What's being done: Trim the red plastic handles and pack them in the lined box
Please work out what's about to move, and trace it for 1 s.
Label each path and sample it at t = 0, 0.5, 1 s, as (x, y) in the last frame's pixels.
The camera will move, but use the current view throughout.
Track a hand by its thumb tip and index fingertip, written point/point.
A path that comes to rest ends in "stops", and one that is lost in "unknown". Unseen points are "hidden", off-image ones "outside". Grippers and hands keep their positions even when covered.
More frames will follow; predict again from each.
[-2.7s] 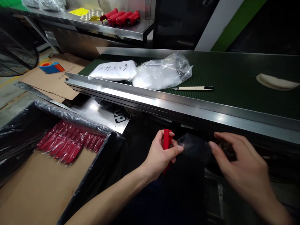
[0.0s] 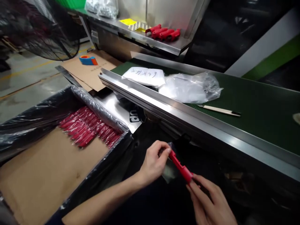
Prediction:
red plastic handle: (180, 166) (172, 154) (169, 160)
small clear plastic bag: (169, 167) (164, 159) (165, 163)
left hand: (170, 149)/(171, 152) (159, 148)/(161, 148) (160, 144)/(162, 146)
right hand: (191, 192)/(186, 182) (177, 171)/(177, 168) (178, 182)/(174, 173)

